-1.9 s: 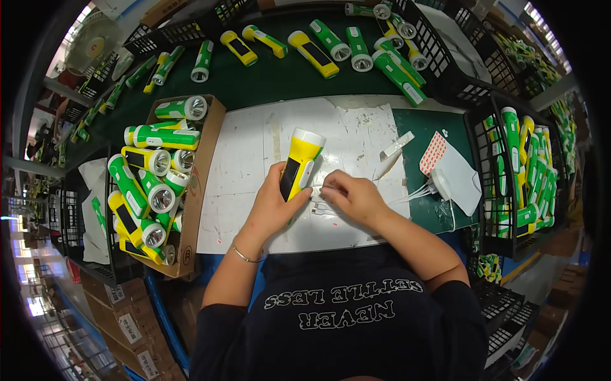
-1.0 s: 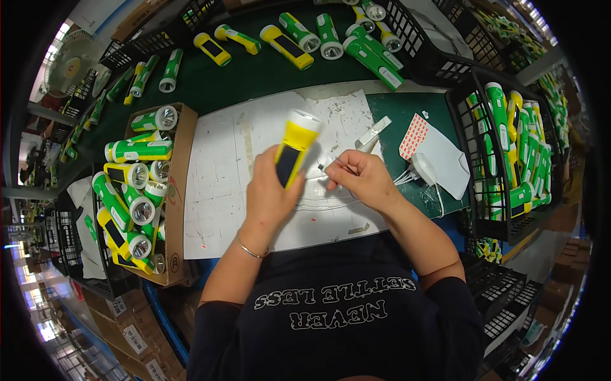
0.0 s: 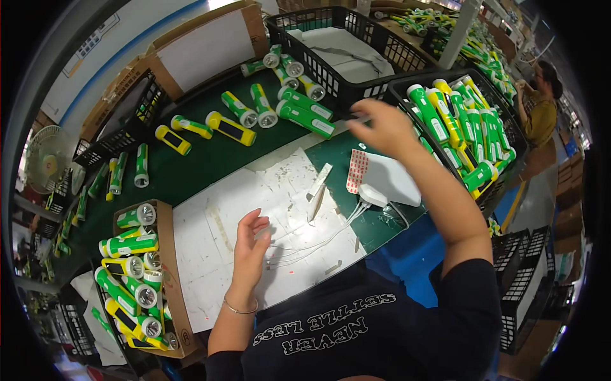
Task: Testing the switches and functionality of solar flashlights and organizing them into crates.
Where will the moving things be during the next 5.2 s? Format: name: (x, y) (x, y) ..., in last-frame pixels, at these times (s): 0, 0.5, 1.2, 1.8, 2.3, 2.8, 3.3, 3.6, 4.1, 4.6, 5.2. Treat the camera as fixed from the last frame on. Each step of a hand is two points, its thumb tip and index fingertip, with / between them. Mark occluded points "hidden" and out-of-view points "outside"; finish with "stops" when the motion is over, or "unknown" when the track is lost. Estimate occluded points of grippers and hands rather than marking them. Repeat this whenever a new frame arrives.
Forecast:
green and yellow solar flashlight: (305, 120) (268, 193) (269, 239) (272, 241) (266, 243) (274, 245) (270, 250) (252, 243) (264, 236) (262, 234) (269, 232)
white multi-head charging cable: (282, 255) (282, 255) (282, 255) (282, 255) (282, 255) (277, 252) (275, 249) (273, 248) (281, 234) (280, 233) (285, 228)
left hand: (268, 235)/(259, 212) (254, 207)/(265, 196) (254, 220)/(272, 222) (262, 225)/(268, 220) (254, 229)/(256, 219) (281, 256)/(260, 232) (262, 279)/(251, 254) (265, 261)/(243, 236) (272, 257)/(247, 229) (269, 255)/(245, 227) (279, 252)/(251, 227)
right hand: (357, 124)/(362, 107) (293, 224)/(301, 196) (306, 249)/(306, 239) (297, 256)/(300, 253) (283, 260)/(301, 253) (295, 243)/(280, 211) (302, 251)/(276, 214) (276, 248)/(280, 238) (281, 240)/(287, 237) (279, 239)/(286, 238) (282, 233)/(290, 234)

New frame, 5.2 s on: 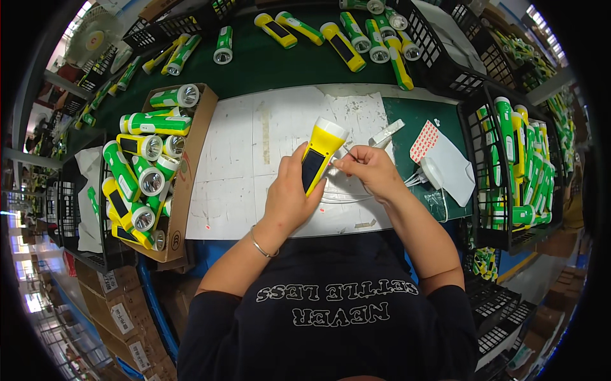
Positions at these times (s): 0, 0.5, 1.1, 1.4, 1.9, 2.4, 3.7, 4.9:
green and yellow solar flashlight: (319, 159) (276, 154) (522, 121) (520, 133) (518, 139) stops
green and yellow solar flashlight: (399, 63) (399, 63) (399, 63) (399, 63) (394, 52) (336, 137) (327, 169) (337, 174)
white multi-head charging cable: (338, 162) (324, 182) (320, 191) (320, 191) (320, 191) hidden hidden hidden
left hand: (320, 184)/(305, 145) (261, 150)/(303, 141) (291, 151)/(304, 128) (305, 153)/(312, 134) (298, 164)/(300, 147) (321, 120)/(341, 117) (323, 146)/(335, 148) (310, 194)/(314, 168)
right hand: (334, 165)/(341, 170) (334, 186)/(339, 175) (510, 145)/(519, 155) (506, 123)/(522, 125) (390, 76)/(401, 62) (349, 148)/(340, 145) (332, 193)/(342, 193) (362, 192)/(357, 149)

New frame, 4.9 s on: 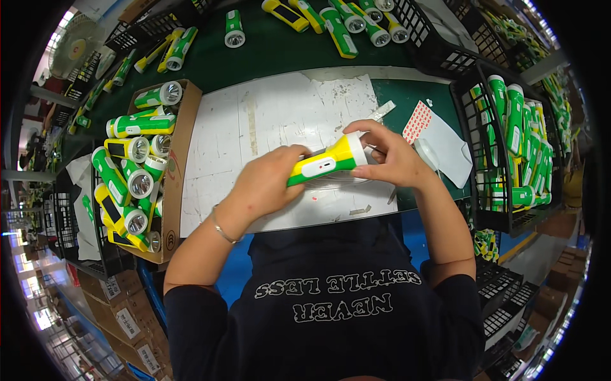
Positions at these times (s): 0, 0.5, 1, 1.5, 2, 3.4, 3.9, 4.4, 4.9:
green and yellow solar flashlight: (327, 161) (311, 174) (282, 154) (299, 146) (295, 135) (550, 144) hidden hidden hidden
green and yellow solar flashlight: (339, 32) (339, 32) (339, 32) (339, 32) (339, 32) (339, 32) (343, 30) (307, 111) (305, 147)
white multi-head charging cable: hidden hidden (309, 159) (321, 151) (329, 176) stops
left hand: (301, 183)/(303, 156) (296, 194)/(295, 165) (289, 181)/(272, 147) (303, 175)/(287, 136) (291, 163)/(284, 120) (337, 157)/(351, 122) (298, 158)/(297, 125) (283, 100)/(310, 98) (297, 123)/(320, 128)
right hand: (354, 178)/(346, 133) (338, 185)/(332, 141) (314, 166)/(318, 160) (320, 155)/(324, 161) (341, 145)/(349, 120) (526, 129)/(542, 128) (346, 62)/(365, 44) (328, 157)/(335, 135) (350, 174)/(350, 161)

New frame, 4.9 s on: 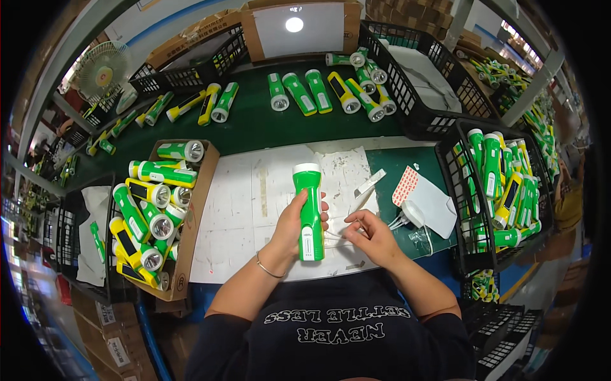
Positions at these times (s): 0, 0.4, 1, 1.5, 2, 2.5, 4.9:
green and yellow solar flashlight: (309, 211) (313, 217) (309, 218) (313, 229) (315, 230) (286, 215) (532, 205)
white multi-head charging cable: (333, 237) (333, 237) (333, 237) (333, 237) (319, 229) (307, 223) (330, 242)
left hand: (303, 191)/(322, 196) (310, 199)/(323, 202) (290, 192)/(321, 202) (323, 224)/(320, 209) (281, 251)/(283, 228) (290, 238)/(276, 216) unknown
right hand: (346, 233)/(346, 223) (338, 240)/(344, 236) (322, 265)/(337, 258) (339, 211)/(347, 199) (349, 238)/(346, 201) (307, 225)/(312, 216) (527, 214)/(517, 208)

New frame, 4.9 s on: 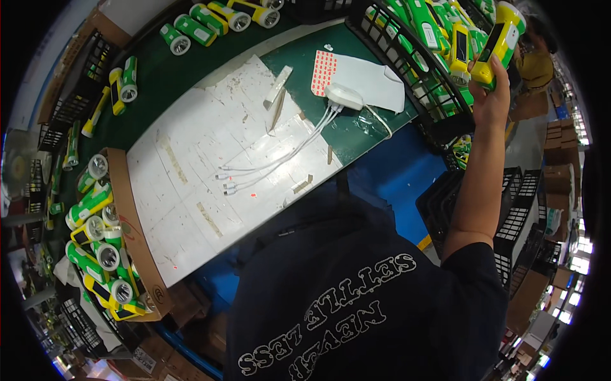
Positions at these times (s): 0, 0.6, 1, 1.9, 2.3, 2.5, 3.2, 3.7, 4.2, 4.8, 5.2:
green and yellow solar flashlight: (496, 46) (454, 40) hidden hidden hidden hidden hidden hidden hidden hidden hidden
green and yellow solar flashlight: (246, 14) (246, 14) (246, 14) (262, 93) (242, 150) (242, 149) (239, 159) (236, 167) (246, 156) (226, 167) (234, 153)
white multi-head charging cable: (235, 178) (235, 178) (235, 178) (235, 178) (235, 178) (235, 178) (235, 178) (235, 178) (232, 177) (229, 176) (221, 145)
right hand: (493, 59)/(477, 55) (456, 63)/(472, 58) (362, 25)/(371, 8) (263, 58)/(265, 72) (258, 132)/(260, 132) (265, 139)/(271, 136) (280, 232)/(288, 222) (243, 134)/(271, 131) (272, 154)/(247, 110) (243, 176)/(244, 165) (242, 153)/(248, 157)

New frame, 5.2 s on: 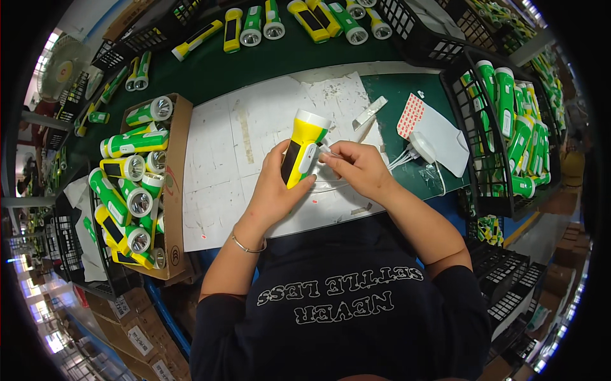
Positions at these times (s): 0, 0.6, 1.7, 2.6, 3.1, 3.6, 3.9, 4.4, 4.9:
green and yellow solar flashlight: (303, 152) (311, 152) (272, 135) hidden hidden hidden hidden hidden hidden
green and yellow solar flashlight: (347, 23) (347, 23) (347, 23) (347, 23) (370, 18) (305, 142) (297, 149) (313, 156) (307, 158)
white multi-head charging cable: (326, 152) (329, 161) (331, 177) (331, 177) (331, 177) (331, 177) (331, 177) hidden hidden
left hand: (309, 181)/(287, 146) (307, 178)/(294, 139) (296, 151)/(271, 120) (311, 136)/(310, 113) (289, 124)/(280, 103) (291, 116)/(316, 124) (283, 123)/(305, 130) (296, 135)/(316, 136) (307, 142)/(309, 135)
right hand: (324, 161)/(326, 166) (326, 167)/(333, 180) (327, 192)/(334, 164) (446, 42)/(457, 37) (368, 27)/(375, 6) (341, 106)/(341, 82) (337, 144)/(337, 133) (328, 183)/(333, 179) (316, 177)/(342, 176)

